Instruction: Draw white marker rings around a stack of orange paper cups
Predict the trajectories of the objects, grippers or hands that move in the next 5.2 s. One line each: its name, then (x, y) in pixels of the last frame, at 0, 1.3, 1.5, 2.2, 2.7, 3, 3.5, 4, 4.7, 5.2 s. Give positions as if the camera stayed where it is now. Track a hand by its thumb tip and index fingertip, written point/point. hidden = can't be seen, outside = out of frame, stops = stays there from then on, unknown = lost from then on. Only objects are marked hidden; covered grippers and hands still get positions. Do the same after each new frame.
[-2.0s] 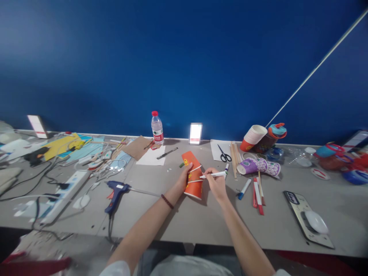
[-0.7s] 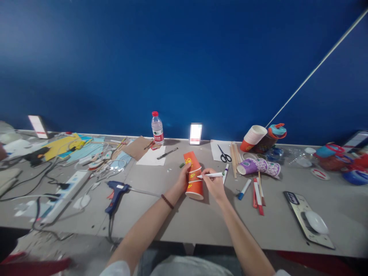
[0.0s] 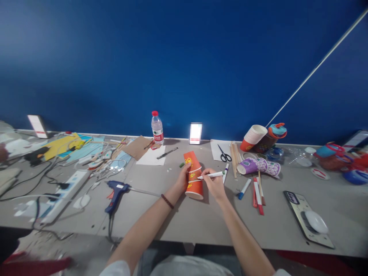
stack of orange paper cups: (194, 176) (195, 176) (194, 176) (190, 173) (192, 171) (191, 173) (194, 172) (194, 170) (192, 169) (191, 169)
white marker with green end: (211, 176) (214, 175) (216, 172) (220, 168) (218, 163) (214, 156) (213, 155) (213, 155) (210, 159) (206, 165)
left hand: (192, 163)/(197, 166) (192, 163)/(198, 166) (191, 163)/(197, 165) (185, 160)/(195, 161) (185, 159)/(197, 161) (183, 159)/(196, 160) (190, 164)/(198, 166) stops
right hand: (204, 176)/(203, 178) (207, 173)/(206, 176) (209, 169)/(208, 171) (213, 163)/(210, 162) (211, 158)/(208, 157) (208, 153)/(203, 150) (206, 152)/(202, 150) (205, 153)/(203, 151) (200, 157)/(199, 157) (196, 166)/(196, 165)

